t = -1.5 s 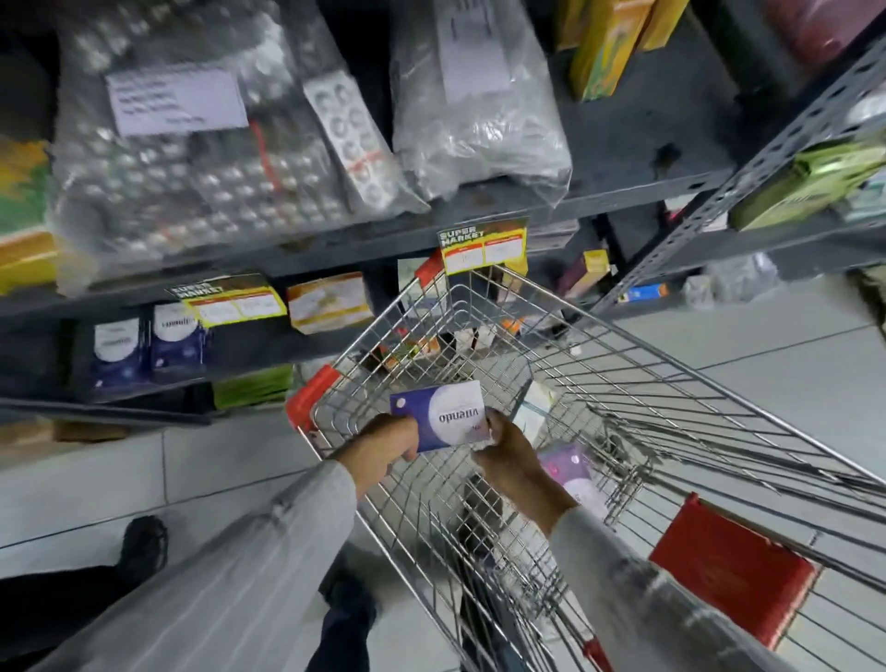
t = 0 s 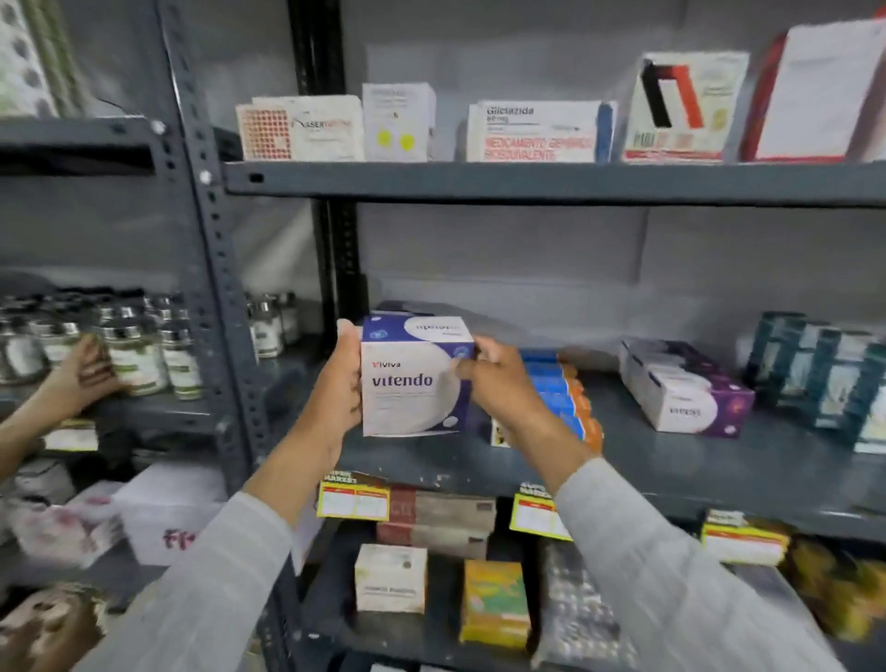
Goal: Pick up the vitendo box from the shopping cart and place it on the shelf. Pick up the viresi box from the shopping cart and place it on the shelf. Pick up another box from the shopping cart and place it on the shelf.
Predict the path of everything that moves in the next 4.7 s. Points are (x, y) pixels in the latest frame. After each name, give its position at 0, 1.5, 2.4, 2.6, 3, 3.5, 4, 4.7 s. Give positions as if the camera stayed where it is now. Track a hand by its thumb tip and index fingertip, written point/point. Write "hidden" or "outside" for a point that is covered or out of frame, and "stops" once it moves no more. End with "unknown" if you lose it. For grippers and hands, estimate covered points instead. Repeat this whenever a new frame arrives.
blue and white vitendo box: (415, 374) hidden hidden hidden (401, 389) stops
purple and white viresi box: outside outside outside outside outside (736, 432) (721, 436) hidden
left hand: (344, 319)/(401, 342) outside outside outside (781, 633)/(748, 561) (679, 468)/(651, 449) (682, 466)/(654, 447) outside
right hand: (460, 373)/(443, 351) outside outside outside outside (763, 437)/(766, 398) (751, 459)/(754, 407) outside

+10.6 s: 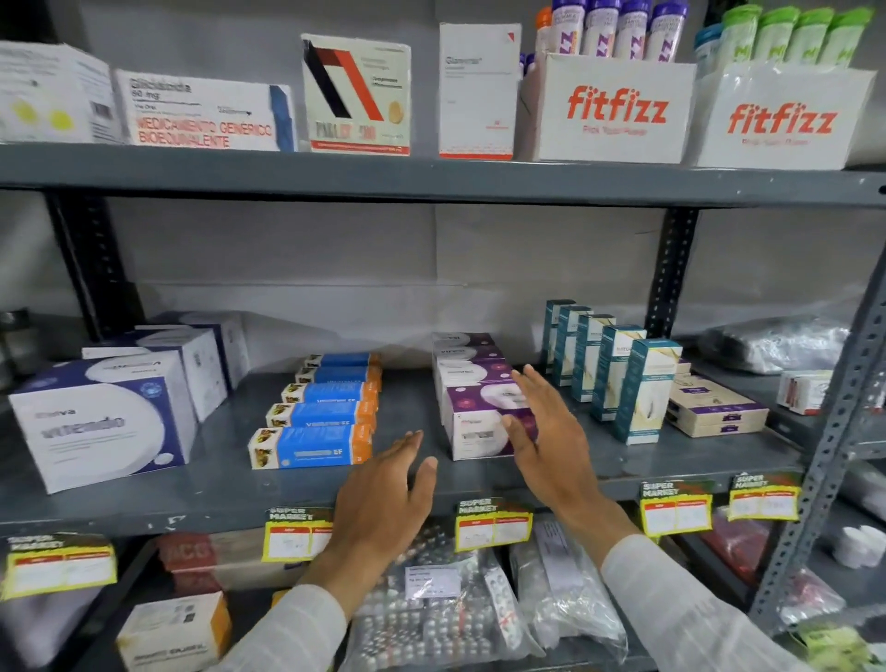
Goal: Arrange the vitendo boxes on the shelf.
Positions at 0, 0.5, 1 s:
left hand: (432, 454)/(419, 427) (64, 488)/(59, 451) outside/(40, 412)
right hand: (506, 414)/(514, 373) (214, 465)/(217, 421) (84, 415)/(112, 410)

